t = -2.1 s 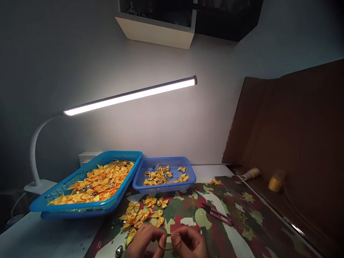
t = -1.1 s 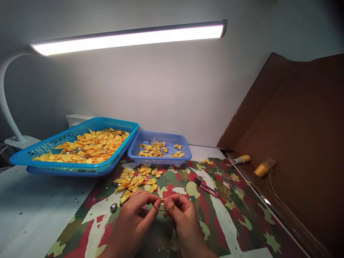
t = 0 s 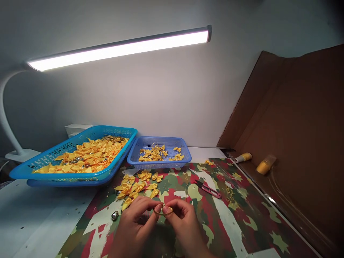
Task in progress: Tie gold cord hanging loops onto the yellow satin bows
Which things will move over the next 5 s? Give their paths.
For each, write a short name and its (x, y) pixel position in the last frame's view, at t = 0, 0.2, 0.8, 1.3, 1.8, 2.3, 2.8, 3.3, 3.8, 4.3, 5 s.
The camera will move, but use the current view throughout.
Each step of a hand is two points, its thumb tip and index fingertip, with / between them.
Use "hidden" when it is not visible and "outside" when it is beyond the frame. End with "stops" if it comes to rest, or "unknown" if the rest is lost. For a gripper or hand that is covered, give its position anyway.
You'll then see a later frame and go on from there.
yellow satin bow: hidden hidden hidden outside outside outside outside outside outside (169, 227) (168, 226)
gold cord loop: (163, 210) (162, 209) (165, 207) (168, 208) (164, 206) (164, 205) (168, 212) (170, 209) (170, 207) (183, 195) (185, 199)
left hand: (162, 206)/(164, 209) (162, 204)/(163, 207) (164, 204)/(165, 202) (164, 211)/(165, 208) (162, 207)/(163, 205) (163, 207)/(163, 205) (164, 211)/(165, 204) outside outside (175, 232)/(159, 245) (171, 229)/(161, 237)
right hand: (160, 205)/(163, 212) (159, 205)/(161, 211) (162, 205)/(164, 209) (165, 209)/(167, 212) (166, 210)/(168, 209) (164, 212)/(165, 207) (167, 207)/(168, 212) (169, 203)/(168, 209) (169, 202)/(168, 208) (177, 194)/(177, 197) (179, 202)/(179, 205)

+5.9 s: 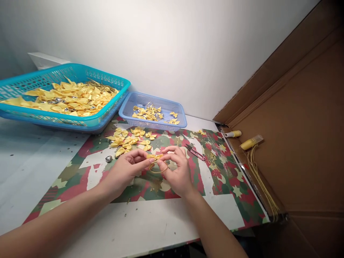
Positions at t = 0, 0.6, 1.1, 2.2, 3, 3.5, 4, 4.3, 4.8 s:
yellow satin bow: (154, 157) (154, 157) (154, 158) (153, 162) (126, 126) (124, 125) (134, 135) (140, 141) (160, 159)
gold cord loop: (158, 166) (158, 165) (156, 164) (152, 164) (119, 135) (113, 134) (125, 139) (131, 146) (151, 170)
left hand: (157, 160)/(149, 162) (158, 162)/(156, 161) (157, 162)/(156, 161) (151, 164)/(151, 168) (122, 131)/(123, 127) (120, 129)/(123, 127) (137, 137)/(135, 132) (145, 144)/(141, 138) (154, 163)/(160, 159)
right hand: (161, 159)/(160, 163) (161, 159)/(158, 162) (159, 159)/(156, 164) (159, 164)/(157, 169) (155, 172)/(158, 186) (162, 181)/(165, 190) (179, 145)/(182, 153) (147, 164)/(125, 169) (156, 153)/(157, 154)

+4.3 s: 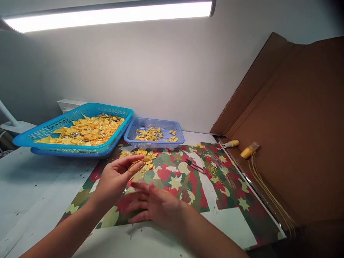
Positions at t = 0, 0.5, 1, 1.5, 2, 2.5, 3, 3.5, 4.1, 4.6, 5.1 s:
yellow satin bow: (143, 161) (161, 176) (158, 171) (162, 187) (164, 205) outside (152, 206) (157, 179) stops
gold cord loop: (135, 166) (153, 187) (148, 177) (153, 188) (157, 208) outside (137, 205) (148, 185) (147, 178) stops
left hand: (147, 163)/(144, 158) (156, 180)/(161, 176) (156, 175)/(154, 168) (161, 191)/(165, 186) (166, 208)/(167, 212) outside (143, 208)/(141, 201) (154, 182)/(155, 178) (155, 178)/(156, 172) stops
right hand: (150, 181)/(131, 189) (158, 171)/(159, 172) (165, 166)/(167, 173) (166, 166)/(169, 171) (166, 164)/(168, 167) (187, 151)/(191, 159) (199, 148)/(200, 156) (178, 169)/(178, 176) (167, 182)/(167, 190) stops

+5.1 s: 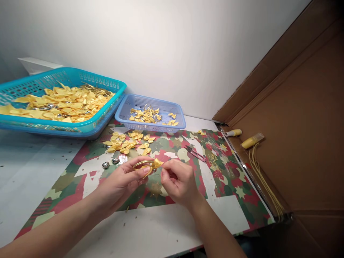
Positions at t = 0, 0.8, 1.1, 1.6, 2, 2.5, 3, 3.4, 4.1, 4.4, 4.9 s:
gold cord loop: (143, 166) (142, 169) (144, 175) (140, 167) (139, 164) (138, 163) (141, 163) (140, 165) (138, 165) (137, 165) (139, 167)
left hand: (152, 167)/(152, 162) (154, 170)/(153, 164) (155, 174)/(153, 169) (152, 169)/(154, 161) (152, 167)/(152, 160) (151, 167)/(152, 159) (152, 170)/(153, 164) stops
right hand: (167, 171)/(167, 181) (165, 170)/(164, 179) (163, 169)/(159, 176) (161, 167)/(158, 174) (160, 167)/(158, 174) (158, 168)/(156, 174) (161, 170)/(161, 179) (162, 171)/(163, 182) (160, 171)/(158, 181) (157, 170)/(159, 181) (156, 170)/(157, 179)

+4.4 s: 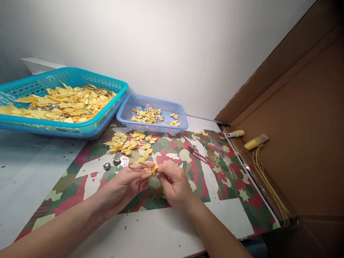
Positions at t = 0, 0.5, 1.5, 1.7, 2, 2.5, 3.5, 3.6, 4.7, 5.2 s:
left hand: (153, 170)/(152, 165) (155, 171)/(154, 168) (152, 169)/(149, 165) (151, 169)/(148, 166) (151, 170)/(148, 166) (155, 172)/(152, 168) (153, 171)/(147, 172) (153, 171)/(151, 171) (150, 171)/(141, 173) (153, 171)/(143, 174)
right hand: (159, 172)/(160, 183) (158, 172)/(158, 181) (160, 171)/(162, 181) (160, 172)/(162, 181) (161, 171)/(163, 181) (160, 172)/(161, 181) (157, 171)/(158, 180) (156, 171)/(156, 179) (157, 171)/(157, 177) (157, 171)/(157, 174)

